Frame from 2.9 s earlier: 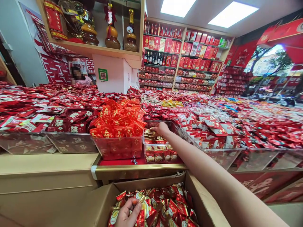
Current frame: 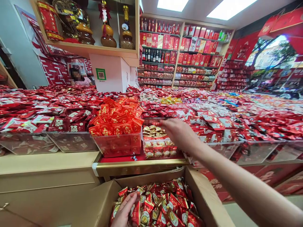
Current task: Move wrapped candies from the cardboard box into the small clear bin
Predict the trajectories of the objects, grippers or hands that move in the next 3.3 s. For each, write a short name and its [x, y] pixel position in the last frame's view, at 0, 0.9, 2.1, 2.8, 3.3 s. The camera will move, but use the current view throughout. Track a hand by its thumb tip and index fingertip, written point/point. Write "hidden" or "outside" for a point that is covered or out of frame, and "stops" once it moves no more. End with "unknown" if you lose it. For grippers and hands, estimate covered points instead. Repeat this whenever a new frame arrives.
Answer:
red and gold wrapped candy: hidden hidden [136, 194] [140, 208] [142, 194]
left hand: [138, 195]/[137, 193] [143, 201]/[143, 201] [140, 196]/[139, 189] [140, 200]/[145, 198] [143, 197]/[141, 191]
right hand: [164, 128]/[159, 127] [164, 126]/[164, 128] [144, 190]/[148, 197] [144, 198]/[141, 200] [142, 193]/[146, 192]

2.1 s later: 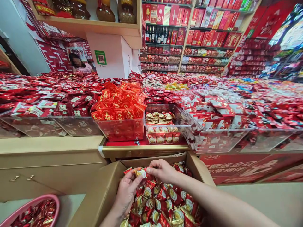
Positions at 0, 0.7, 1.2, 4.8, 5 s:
red and gold wrapped candy: [137, 173] [141, 184] [143, 173] hidden hidden
left hand: [141, 174]/[140, 169] [142, 178]/[146, 176] [144, 175]/[142, 170] unknown
right hand: [145, 169]/[149, 175] [145, 176]/[142, 177] [143, 171]/[147, 172] [162, 199]/[157, 190] [149, 182]/[148, 171]

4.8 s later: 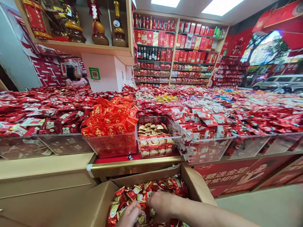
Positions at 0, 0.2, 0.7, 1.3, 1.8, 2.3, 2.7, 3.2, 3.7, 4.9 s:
red and gold wrapped candy: hidden [144, 194] [142, 200] [139, 190] [138, 194] [142, 196] [143, 197] [140, 191] [135, 192] [139, 176]
right hand: [159, 225]/[154, 213] [144, 204]/[142, 190] [143, 187]/[143, 190] [141, 189]/[140, 187] [142, 196]/[141, 189] [146, 191]/[144, 188] [145, 189]/[144, 190] [142, 180]/[145, 182] [140, 187]/[138, 185] [143, 173]/[142, 177]

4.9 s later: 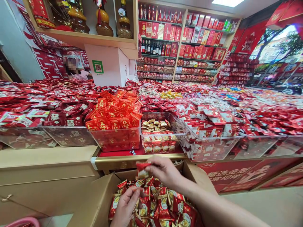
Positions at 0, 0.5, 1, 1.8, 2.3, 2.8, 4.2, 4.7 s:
red and gold wrapped candy: [143, 170] [146, 125] [146, 124] hidden hidden hidden hidden hidden
red and gold wrapped candy: hidden hidden hidden hidden [135, 188] [131, 182] [131, 185] [132, 191]
left hand: [141, 190]/[143, 191] [143, 193]/[143, 195] [144, 192]/[144, 195] [132, 186]/[137, 177] [138, 189]/[137, 181] [130, 182]/[131, 178] [132, 183]/[133, 179] [127, 183]/[129, 183]
right hand: [147, 167]/[145, 170] [146, 129]/[149, 128] [148, 130]/[149, 129] [137, 205]/[131, 204] [139, 182]/[141, 186] [135, 180]/[139, 181] [135, 177]/[140, 181] [134, 197]/[137, 190]

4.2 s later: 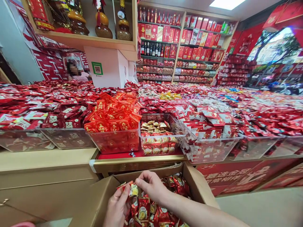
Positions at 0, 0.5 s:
red and gold wrapped candy: [130, 189] [131, 195]
right hand: [134, 181]/[139, 184] [133, 201]/[136, 194]

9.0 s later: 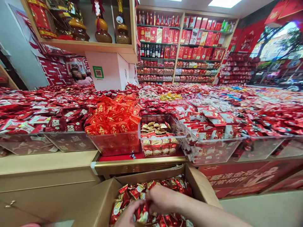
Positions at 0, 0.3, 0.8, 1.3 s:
red and gold wrapped candy: [143, 208] [142, 190] [138, 198] [137, 192]
left hand: [140, 221]/[146, 200] [141, 199]/[145, 189] [138, 195]/[142, 189] [131, 188]/[141, 206]
right hand: [152, 215]/[149, 212] [146, 196]/[149, 196] [144, 194]/[152, 199] [142, 189]/[141, 192]

